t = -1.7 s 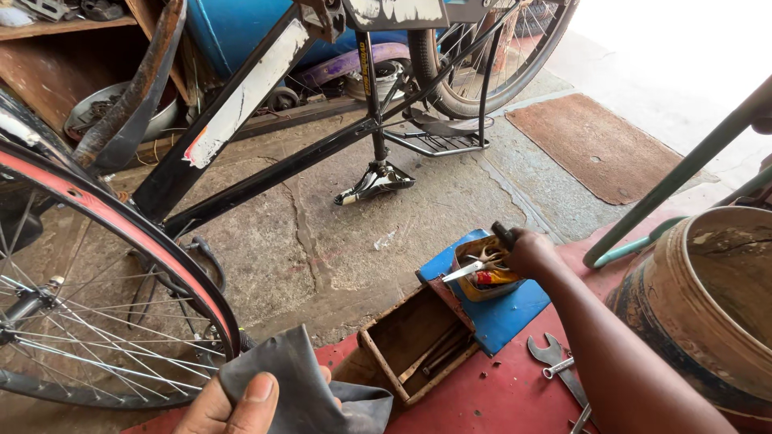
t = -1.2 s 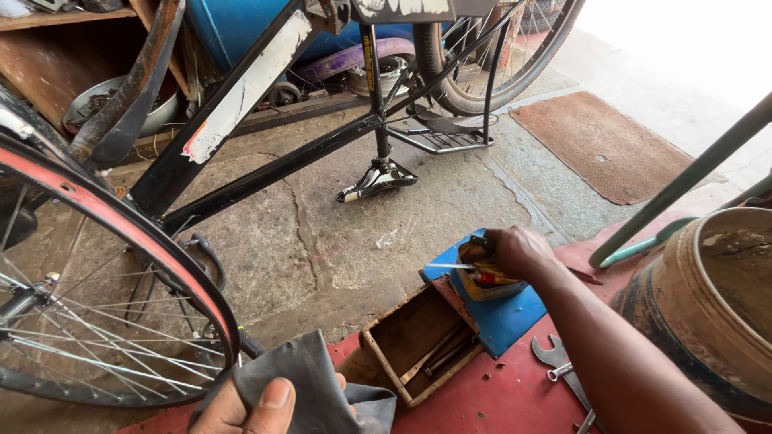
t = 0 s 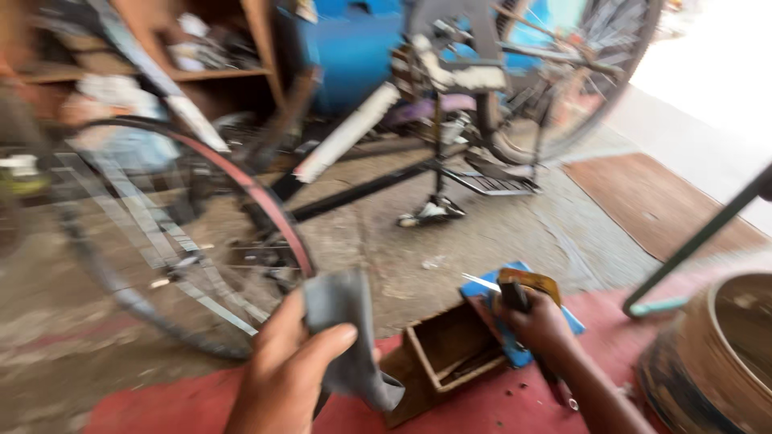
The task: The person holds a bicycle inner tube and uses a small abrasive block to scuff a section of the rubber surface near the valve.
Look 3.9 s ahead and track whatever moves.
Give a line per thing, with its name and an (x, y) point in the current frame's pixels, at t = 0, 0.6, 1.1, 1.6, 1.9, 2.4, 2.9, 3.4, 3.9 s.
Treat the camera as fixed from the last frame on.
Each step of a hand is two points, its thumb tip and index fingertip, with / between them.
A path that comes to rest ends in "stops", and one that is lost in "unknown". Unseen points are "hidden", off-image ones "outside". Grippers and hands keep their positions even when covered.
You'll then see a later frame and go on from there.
black rubber inner tube: (341, 325) (175, 377) (170, 331) (203, 299) (192, 312) (220, 312) (199, 315) (202, 312) (211, 305)
black abrasive block with red end: (531, 332) (259, 305) (237, 281) (243, 258) (237, 262) (265, 253) (242, 276) (239, 274) (251, 264)
left hand: (340, 326)/(348, 294) outside/(187, 358) (222, 394)/(164, 331) (245, 343)/(224, 325) (244, 341)/(183, 303) (262, 349)/(256, 332) (241, 339)/(197, 297) (255, 335)/(223, 304) (252, 333)/(250, 322)
right hand: (494, 307)/(499, 299) (232, 211)/(198, 221) (176, 225)/(166, 190) (188, 212)/(178, 190) (177, 220)/(169, 194) (200, 220)/(200, 194) (182, 228)/(178, 207) (180, 227)/(173, 208) (195, 222)/(192, 209)

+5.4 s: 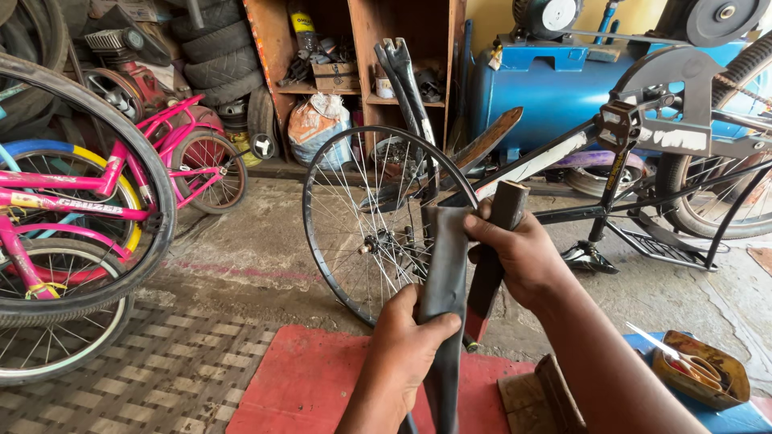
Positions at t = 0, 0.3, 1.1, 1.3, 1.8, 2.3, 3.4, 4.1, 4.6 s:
black rubber inner tube: (444, 283) (445, 278) (455, 320) (437, 307) (436, 309) (446, 311) (365, 248) (419, 303) (401, 327)
black abrasive block with red end: (492, 259) (488, 254) (487, 293) (501, 298) (473, 290) (487, 312) (497, 257) (465, 282) (447, 211)
left hand: (455, 318)/(450, 305) (462, 314)/(435, 287) (460, 298)/(465, 285) (439, 278)/(442, 265) (455, 292)/(447, 275) (436, 279)/(453, 272) (368, 176)/(376, 168) (405, 282)/(416, 270) (476, 333)/(485, 319)
right hand: (469, 221)/(478, 220) (456, 229)/(471, 222) (449, 264)/(452, 262) (462, 243)/(459, 264) (455, 240)/(451, 244) (449, 267)/(449, 265) (492, 220)/(488, 206) (432, 265)/(441, 248) (442, 218)/(462, 194)

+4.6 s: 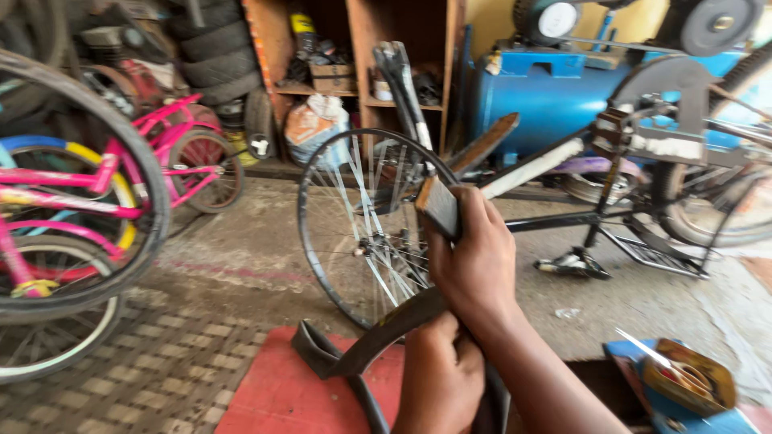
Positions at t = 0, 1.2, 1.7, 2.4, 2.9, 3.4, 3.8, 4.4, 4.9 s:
black rubber inner tube: (392, 325) (398, 306) (395, 303) (384, 292) (398, 307) (399, 312) (391, 303) (393, 305) (387, 301)
black abrasive block with red end: (439, 211) (499, 265) (487, 260) (466, 252) (425, 265) (424, 269) (438, 285) (425, 283) (436, 297)
left hand: (466, 332)/(475, 319) (392, 289)/(395, 269) (383, 279)/(390, 265) (377, 278)/(377, 271) (393, 274)/(388, 253) (392, 278)/(402, 271) (380, 282)/(381, 261) (383, 280)/(400, 264) (378, 279)/(385, 275)
right hand: (434, 218)/(455, 195) (496, 216)/(478, 205) (494, 216)/(466, 206) (477, 228)/(459, 202) (417, 290)/(420, 227) (421, 294)/(419, 231) (441, 257)/(415, 257) (428, 266)/(415, 250) (442, 273)/(422, 248)

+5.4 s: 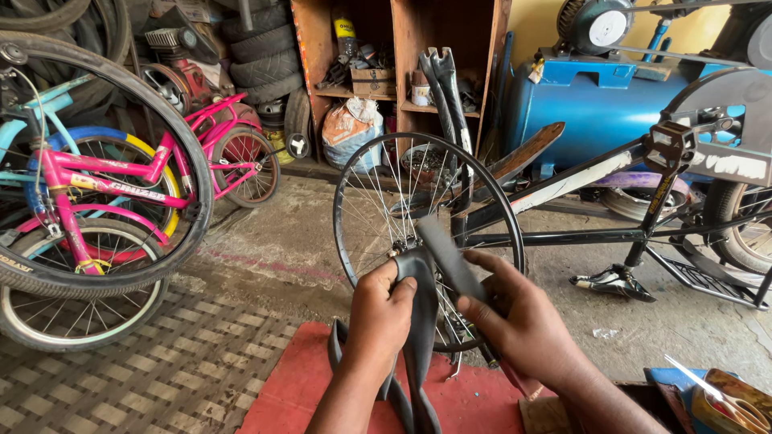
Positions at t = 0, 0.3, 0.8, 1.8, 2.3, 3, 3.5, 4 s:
black rubber inner tube: (422, 307) (429, 323) (416, 303) (416, 345) (423, 346) (462, 307) (463, 311) (456, 300)
black abrasive block with red end: (468, 293) (460, 289) (471, 297) (436, 266) (440, 261) (498, 232) (499, 223) (509, 236)
left hand: (413, 281)/(423, 275) (426, 283)/(436, 281) (409, 279)/(413, 267) (418, 287)/(431, 281) (427, 283)/(443, 263) (450, 283)/(459, 253) (450, 289)/(457, 262) (452, 283)/(451, 264)
right hand: (458, 310)/(463, 253) (448, 314)/(462, 256) (475, 295)/(482, 252) (440, 295)/(444, 254) (450, 310)/(451, 265) (497, 277)/(502, 236) (499, 267)/(504, 230) (520, 221)/(502, 203)

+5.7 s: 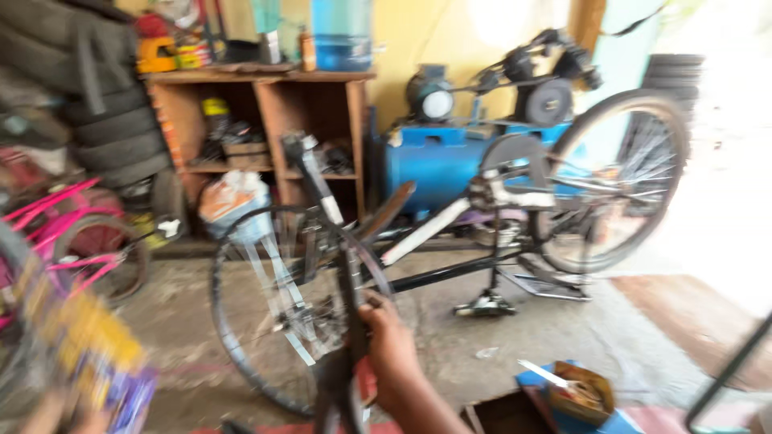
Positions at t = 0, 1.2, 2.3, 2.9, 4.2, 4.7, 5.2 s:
black rubber inner tube: (335, 380) hidden (357, 349) (362, 346) (326, 364) (333, 348) (326, 361)
black abrasive block with red end: (353, 313) (370, 192) (390, 287) (394, 270) (351, 322) (379, 338) (373, 346)
left hand: (142, 358)/(151, 347) (650, 181)/(633, 162) (343, 343)/(349, 301) (368, 372)/(367, 332) (318, 335)/(320, 328) (324, 327)/(331, 317) (322, 326)/(330, 316)
right hand: (364, 309)/(358, 289) (425, 305)/(419, 300) (400, 282)/(393, 259) (408, 263)/(394, 243) (358, 351)/(347, 304) (379, 327)/(364, 299) (371, 338)/(366, 301)

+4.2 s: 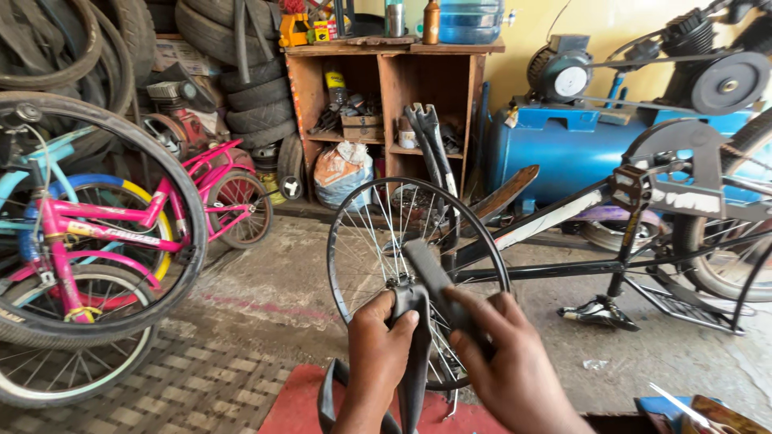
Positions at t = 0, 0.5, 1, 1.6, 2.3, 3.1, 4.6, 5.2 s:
black rubber inner tube: (417, 340) (427, 327) (420, 337) (452, 320) (454, 328) (380, 374) (438, 334) (429, 333)
black abrasive block with red end: (454, 304) (481, 327) (470, 334) (476, 262) (491, 293) (477, 286) (477, 331) (471, 316)
left hand: (413, 311)/(415, 304) (421, 304)/(429, 295) (420, 303)/(428, 294) (444, 317)/(459, 290) (441, 319)/(439, 289) (453, 329)/(461, 297) (435, 323)/(434, 302) (422, 320)/(430, 295)
right hand: (458, 335)/(452, 285) (484, 315)/(466, 284) (470, 325)/(465, 286) (473, 274)/(484, 224) (489, 309)/(496, 254) (477, 290)/(487, 245) (479, 330)/(475, 290) (465, 350)/(467, 298)

